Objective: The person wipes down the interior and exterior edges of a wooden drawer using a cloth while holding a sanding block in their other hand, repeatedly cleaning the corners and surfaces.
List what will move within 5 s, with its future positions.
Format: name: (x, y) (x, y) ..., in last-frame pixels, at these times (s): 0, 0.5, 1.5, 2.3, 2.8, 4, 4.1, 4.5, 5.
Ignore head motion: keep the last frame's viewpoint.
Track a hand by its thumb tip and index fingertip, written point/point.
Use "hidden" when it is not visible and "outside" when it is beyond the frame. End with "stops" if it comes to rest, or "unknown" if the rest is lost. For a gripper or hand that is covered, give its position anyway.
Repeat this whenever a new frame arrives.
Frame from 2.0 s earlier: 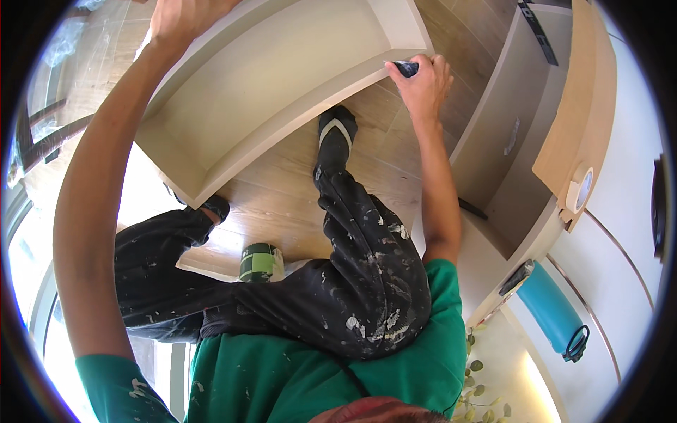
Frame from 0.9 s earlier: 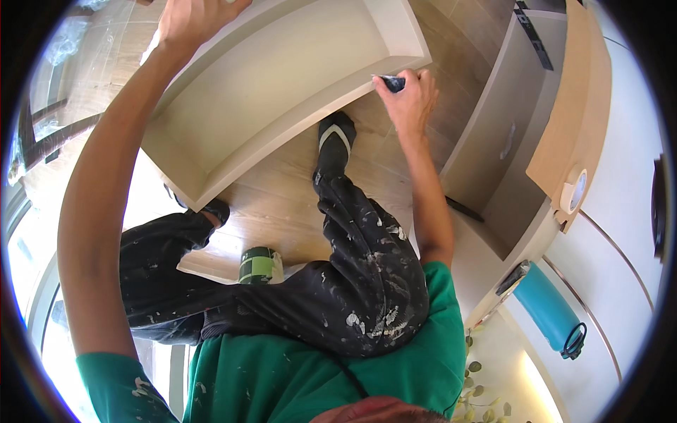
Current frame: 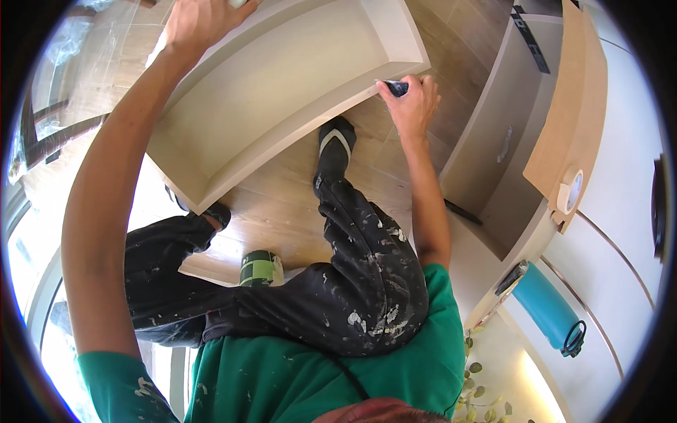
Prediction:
dark blue flat scraper blade: (397, 88) (396, 88) (393, 93) (393, 92) (376, 98) (365, 103) (347, 114) (365, 103) (375, 99)
right hand: (377, 87)/(399, 86) (376, 89)/(398, 87) (374, 91)/(396, 91) (370, 92)/(393, 90) (360, 97)/(382, 94) (344, 105)/(365, 102) (334, 113)/(356, 107) (351, 98)/(374, 96) (356, 98)/(378, 96)

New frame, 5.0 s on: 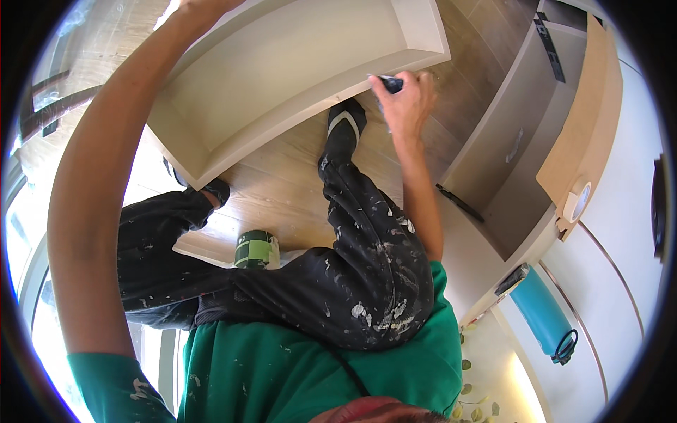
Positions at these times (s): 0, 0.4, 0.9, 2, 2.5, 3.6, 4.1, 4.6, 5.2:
dark blue flat scraper blade: (390, 84) (370, 89) (366, 90) (454, 250) (343, 345) (95, 29) (122, 26) (110, 37) (124, 46)
white cloth: (167, 15) (164, 18) (160, 20) (248, 44) (293, 337) (278, 135) (457, 65) (387, 75) (272, 138)
left hand: outside outside outside outside (280, 343)/(314, 296) (85, 38)/(102, 51) (121, 35)/(125, 62) (110, 45)/(116, 72) (118, 39)/(123, 59)
right hand: (371, 81)/(394, 81) (357, 86)/(380, 82) (351, 88)/(375, 84) (461, 252)/(471, 247) (387, 374)/(403, 365) (253, 147)/(232, 130) (454, 83)/(472, 61) (395, 89)/(395, 61) (266, 159)/(254, 135)

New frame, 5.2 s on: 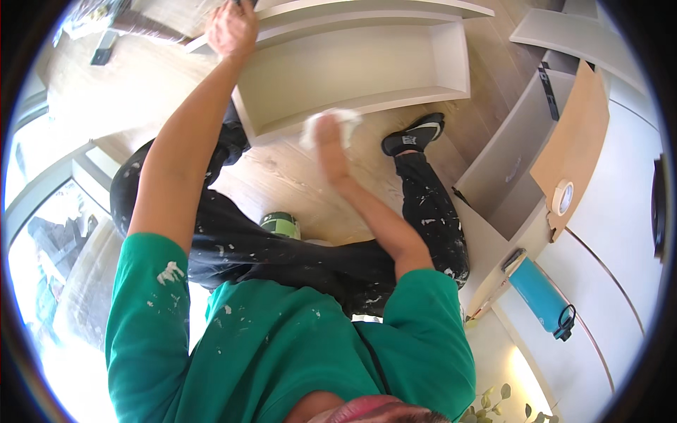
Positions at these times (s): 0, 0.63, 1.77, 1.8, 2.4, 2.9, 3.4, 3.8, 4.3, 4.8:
dark blue flat scraper blade: (243, 3) hidden outside outside outside outside outside outside outside outside
white cloth: (330, 127) (308, 141) (241, 74) (239, 75) (239, 52) (235, 54) (345, 47) (354, 28) (462, 41) (457, 45)
left hand: outside/(234, 14) outside outside outside outside outside outside/(235, 0) outside/(228, 10) stops
right hand: (319, 144)/(317, 120) (295, 159)/(274, 138) (226, 84)/(223, 61) (225, 85)/(223, 62) (233, 73)/(232, 56) (230, 70)/(227, 55) (302, 38)/(302, 28) (349, 34)/(349, 19) (461, 38)/(465, 32) (459, 47)/(464, 36)

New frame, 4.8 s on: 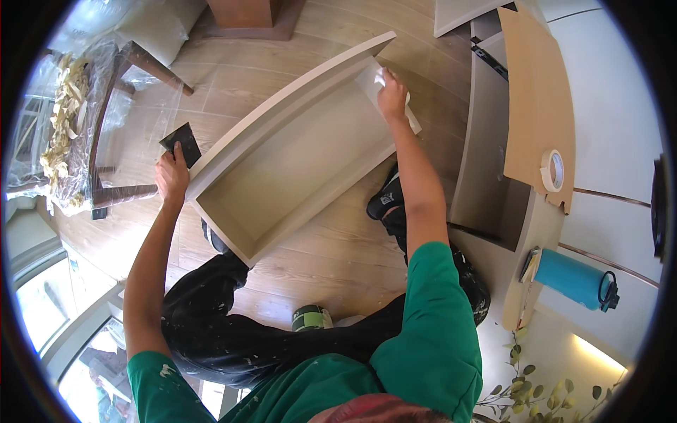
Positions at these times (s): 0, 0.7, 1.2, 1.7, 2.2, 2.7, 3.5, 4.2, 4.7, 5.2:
dark blue flat scraper blade: (182, 144) (182, 145) (182, 146) (182, 145) (183, 143) (183, 141) (179, 144) (178, 143) (189, 131) (183, 130)
white cloth: (385, 81) (386, 88) (372, 70) (388, 85) (375, 68) (382, 71) (390, 91) (395, 99) (449, 176) (331, 190)
left hand: (179, 142)/(178, 160) (179, 143)/(178, 163) (178, 142)/(178, 162) (179, 142)/(178, 163) (178, 141)/(177, 163) (179, 139)/(178, 160) (177, 140)/(177, 159) (177, 139)/(177, 158) (180, 132)/(182, 146) (184, 130)/(187, 144)
right hand: (387, 83)/(386, 68) (392, 73)/(389, 63) (381, 76)/(372, 64) (384, 59)/(389, 63) (375, 70)/(373, 61) (384, 74)/(379, 65) (401, 92)/(393, 81) (385, 91)/(386, 72) (456, 168)/(457, 154) (305, 210)/(303, 207)

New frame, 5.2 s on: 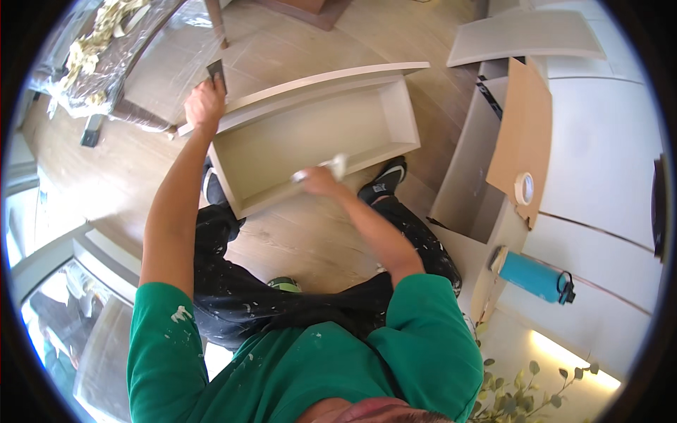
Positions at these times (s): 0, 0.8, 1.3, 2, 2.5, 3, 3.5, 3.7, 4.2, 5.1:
dark blue flat scraper blade: (217, 75) (212, 77) (214, 78) hidden hidden (226, 58) (419, 228) (478, 243) (466, 289) (476, 289)
white cloth: (330, 168) (363, 182) (451, 138) (442, 121) (420, 127) (411, 205) (383, 265) (365, 226) (372, 132) (386, 113)
left hand: (220, 75)/(214, 90) (213, 77)/(208, 92) (215, 78)/(209, 91) (211, 86)/(206, 79) (212, 86)/(205, 89) (231, 65)/(223, 82) (409, 218)/(406, 220) (386, 199)/(375, 177) (389, 134)/(387, 128) (399, 136)/(414, 131)
right hand: (302, 182)/(300, 179) (376, 157)/(368, 157) (455, 130)/(457, 124) (425, 128)/(418, 124) (421, 139)/(414, 136) (435, 176)/(427, 174) (439, 234)/(430, 218) (477, 261)/(480, 249) (467, 297)/(470, 290) (475, 293)/(475, 288)

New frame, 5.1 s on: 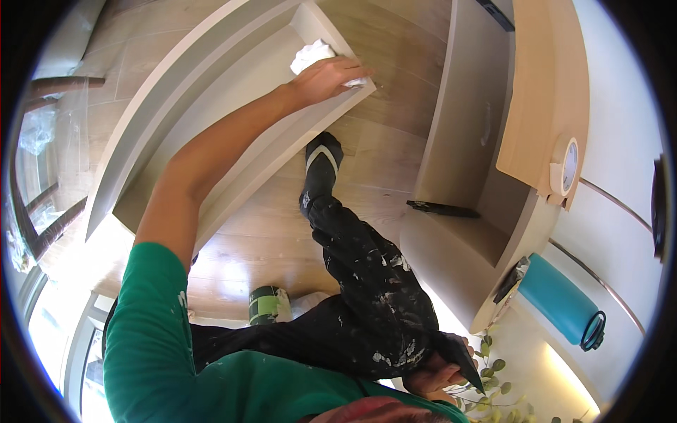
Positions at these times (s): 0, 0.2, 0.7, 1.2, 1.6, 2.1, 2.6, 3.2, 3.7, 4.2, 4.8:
dark blue flat scraper blade: (460, 360) (459, 361) (456, 362) (455, 364) (456, 363) (456, 363) (460, 363) (468, 351) (487, 329) (477, 325) (264, 373)
white cloth: (315, 59) (317, 67) (314, 59) (315, 61) (318, 58) (316, 57) (310, 87) (246, 152) (240, 165) (239, 188) (219, 405)
left hand: (347, 86)/(368, 73) (348, 91)/(364, 84) (349, 84)/(366, 72) (349, 85)/(369, 72) (351, 86)/(368, 73) (354, 85)/(368, 73) (318, 63)/(316, 68) (299, 145)/(290, 135) (295, 162)/(282, 148) (270, 211)/(281, 190) outside/(227, 384)
right hand: (456, 368)/(460, 356) (453, 370)/(460, 356) (450, 377)/(457, 357) (453, 379)/(455, 360) (451, 376)/(457, 358) (452, 375)/(457, 357) (458, 369)/(451, 368) (462, 356)/(470, 350) (475, 350)/(496, 345) (469, 345)/(479, 326) (279, 392)/(242, 350)

